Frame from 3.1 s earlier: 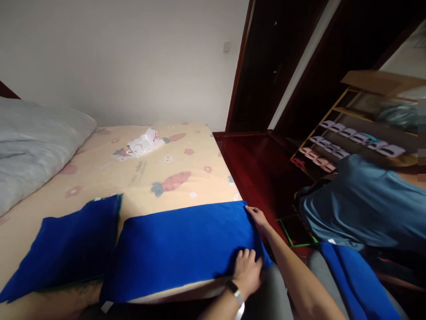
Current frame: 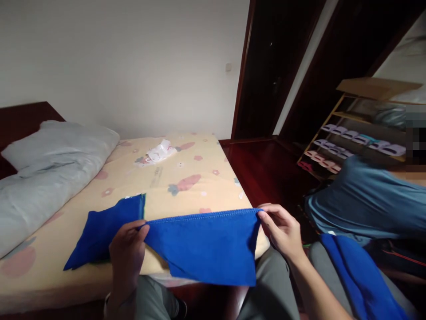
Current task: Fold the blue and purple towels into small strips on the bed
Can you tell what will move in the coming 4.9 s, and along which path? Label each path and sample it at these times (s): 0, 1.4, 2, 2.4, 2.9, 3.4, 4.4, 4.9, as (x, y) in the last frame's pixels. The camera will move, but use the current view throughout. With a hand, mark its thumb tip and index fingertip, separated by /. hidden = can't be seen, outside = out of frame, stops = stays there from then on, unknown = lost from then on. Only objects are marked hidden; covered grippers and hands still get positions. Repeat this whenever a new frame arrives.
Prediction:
blue towel: (206, 244) (206, 219) (208, 227) (208, 228) (208, 227) (208, 227) (209, 233) (209, 227)
left hand: (146, 223)/(141, 223) (180, 245)/(178, 253) (183, 256)/(180, 264) (192, 262)/(194, 253) (187, 268)/(192, 253) (183, 258)/(187, 253) (178, 269)/(188, 262) (183, 256)/(184, 256)
right hand: (257, 211)/(257, 209) (234, 241)/(237, 248) (242, 249)/(244, 253) (236, 256)/(233, 248) (239, 261)/(230, 247) (241, 251)/(236, 245) (250, 262)/(238, 255) (242, 246)/(239, 246)

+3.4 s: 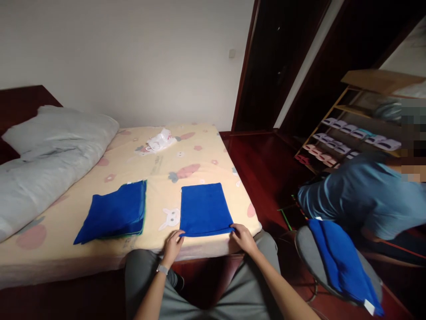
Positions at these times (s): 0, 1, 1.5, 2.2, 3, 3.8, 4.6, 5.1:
left hand: (181, 236)/(185, 232) (177, 245)/(186, 239) (181, 235)/(183, 235) (182, 233)/(180, 228) (194, 238)/(198, 227) (187, 241)/(187, 227) (179, 247)/(186, 241) (181, 244)/(187, 239)
right hand: (234, 230)/(229, 225) (242, 239)/(231, 234) (235, 226)/(233, 226) (231, 224)/(233, 220) (222, 232)/(217, 221) (228, 232)/(225, 220) (242, 240)/(230, 231) (240, 236)/(232, 231)

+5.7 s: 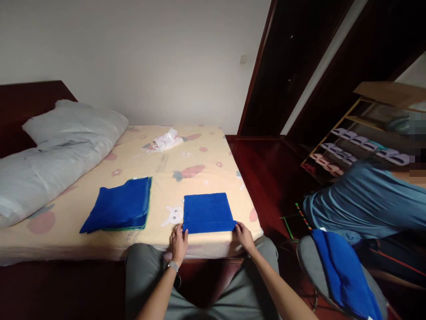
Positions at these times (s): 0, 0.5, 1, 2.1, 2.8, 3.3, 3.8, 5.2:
left hand: (186, 230)/(183, 224) (184, 230)/(184, 223) (183, 231)/(184, 228) (194, 239)/(195, 225) (187, 237)/(191, 225) (181, 239)/(188, 233) (183, 228)/(182, 223) (182, 226)/(182, 231)
right hand: (237, 223)/(233, 222) (236, 225)/(233, 222) (236, 227)/(235, 223) (225, 234)/(225, 220) (234, 234)/(231, 222) (240, 236)/(231, 228) (235, 226)/(233, 225) (235, 224)/(233, 218)

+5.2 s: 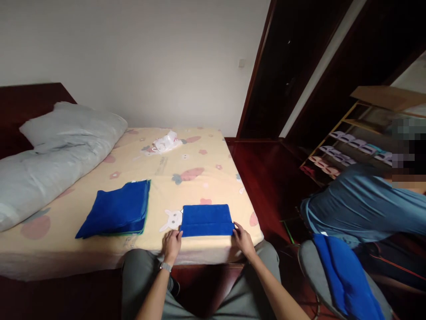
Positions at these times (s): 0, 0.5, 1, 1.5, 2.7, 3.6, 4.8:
left hand: (181, 231)/(181, 236) (201, 238)/(204, 224) (203, 238)/(205, 224) (187, 237)/(191, 224) (181, 230)/(181, 223) (207, 240)/(211, 225) (186, 216)/(184, 217)
right hand: (235, 228)/(233, 222) (217, 236)/(215, 223) (210, 238)/(211, 222) (228, 236)/(224, 223) (235, 225)/(234, 225) (212, 240)/(209, 225) (229, 214)/(229, 217)

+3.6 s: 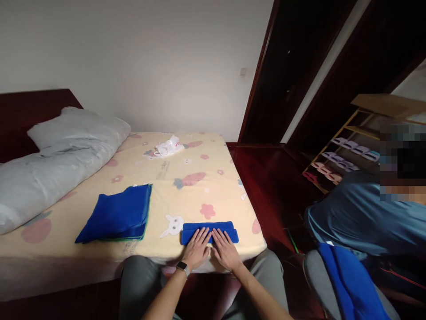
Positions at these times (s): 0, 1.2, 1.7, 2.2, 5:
blue towel: (210, 231) (208, 219) (208, 216) (211, 217) (356, 264)
left hand: (209, 247)/(213, 232) (187, 221)/(185, 223) (189, 214)/(188, 219) (190, 218)/(187, 218) (144, 276)/(143, 273)
right hand: (214, 247)/(211, 232) (231, 221)/(231, 224) (231, 215)/(232, 220) (233, 217)/(234, 221) unknown

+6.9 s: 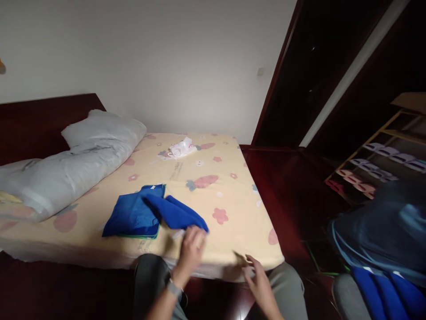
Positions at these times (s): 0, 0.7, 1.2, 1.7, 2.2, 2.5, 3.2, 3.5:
blue towel: (176, 213) (236, 291) (323, 299) (269, 259) (216, 217) (215, 216) (219, 222) (215, 227)
left hand: (203, 238)/(206, 238) (231, 284)/(234, 279) (219, 277)/(222, 276) (176, 222)/(173, 225) (180, 217)/(177, 212) (164, 224)/(158, 222) (163, 229)/(163, 235) unknown
right hand: (247, 270)/(245, 257) (255, 281)/(249, 275) unknown

